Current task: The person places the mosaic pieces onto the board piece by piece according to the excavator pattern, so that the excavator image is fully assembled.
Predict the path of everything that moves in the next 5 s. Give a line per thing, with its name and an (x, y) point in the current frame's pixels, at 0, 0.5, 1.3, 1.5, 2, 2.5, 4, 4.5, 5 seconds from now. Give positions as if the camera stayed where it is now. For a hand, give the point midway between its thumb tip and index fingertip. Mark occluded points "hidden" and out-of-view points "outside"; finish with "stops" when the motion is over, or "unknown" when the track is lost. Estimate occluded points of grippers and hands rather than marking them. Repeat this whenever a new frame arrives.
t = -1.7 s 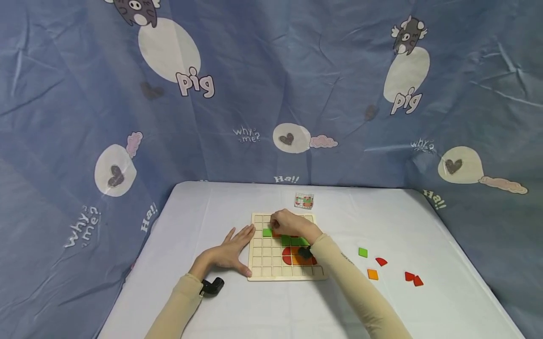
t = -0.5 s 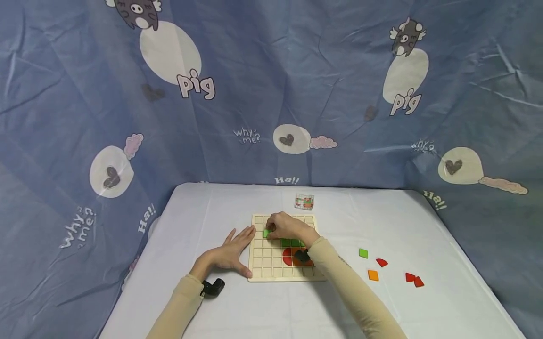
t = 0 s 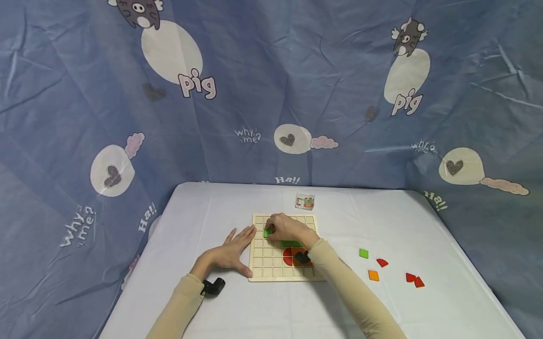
red quarter-circle tile: (383, 262) (383, 262) (383, 262) (383, 262) (383, 261) (383, 261) (331, 245) (275, 236) (260, 232)
right hand: (261, 235) (261, 236) (265, 234) (280, 236) (340, 250) (376, 263) (326, 247) (269, 237) (255, 232)

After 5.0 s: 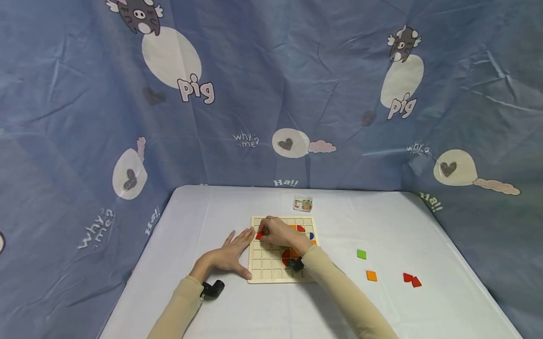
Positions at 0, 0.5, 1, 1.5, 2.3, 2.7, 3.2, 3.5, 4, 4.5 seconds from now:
green square tile: (361, 254) (361, 254) (361, 254) (361, 254) (361, 252) (361, 251) (362, 253) (359, 252) (318, 243) (268, 243)
right hand: (255, 236) (253, 237) (253, 237) (253, 236) (310, 243) (351, 250) (357, 255) (353, 253) (313, 244) (263, 242)

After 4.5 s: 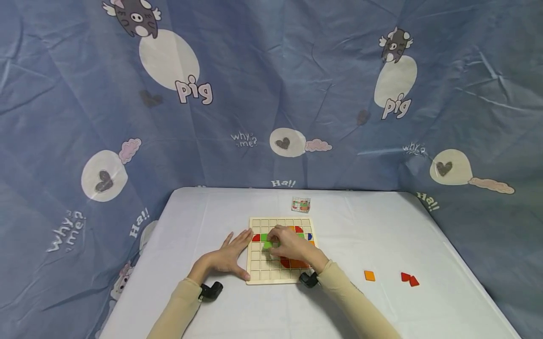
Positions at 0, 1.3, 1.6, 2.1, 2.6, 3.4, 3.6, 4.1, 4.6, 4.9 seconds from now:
green square tile: (267, 246) (255, 246) stops
orange square tile: (369, 276) (369, 276) (369, 276) (369, 276) (369, 276) (334, 259) (307, 255) (263, 255) (255, 255) (255, 254)
right hand: (263, 245) (253, 245) (272, 251) (335, 265) (363, 277) (328, 261) (303, 256) (259, 256) (250, 254) (250, 254)

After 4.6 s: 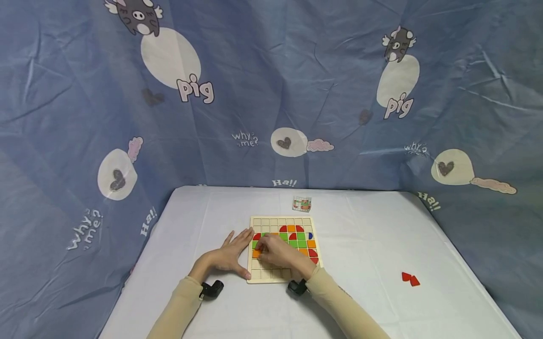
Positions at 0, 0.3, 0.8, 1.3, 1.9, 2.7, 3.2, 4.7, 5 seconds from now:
red quarter-circle tile: (406, 276) (406, 276) (406, 276) (406, 276) (405, 275) (403, 274) (387, 266) (278, 261) (260, 264)
right hand: (252, 253) (251, 254) (251, 254) (288, 257) (382, 268) (396, 276) (382, 268) (272, 262) (255, 266)

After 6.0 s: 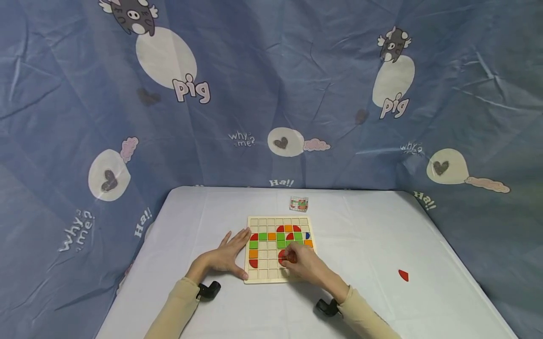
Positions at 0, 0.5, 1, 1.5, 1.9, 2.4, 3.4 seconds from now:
red quarter-circle tile: (404, 275) (403, 273) (402, 271) (394, 268) (391, 266) (365, 259) (263, 264)
right hand: (279, 260) (370, 265) (394, 273) (386, 268) (385, 268) (356, 260) (256, 263)

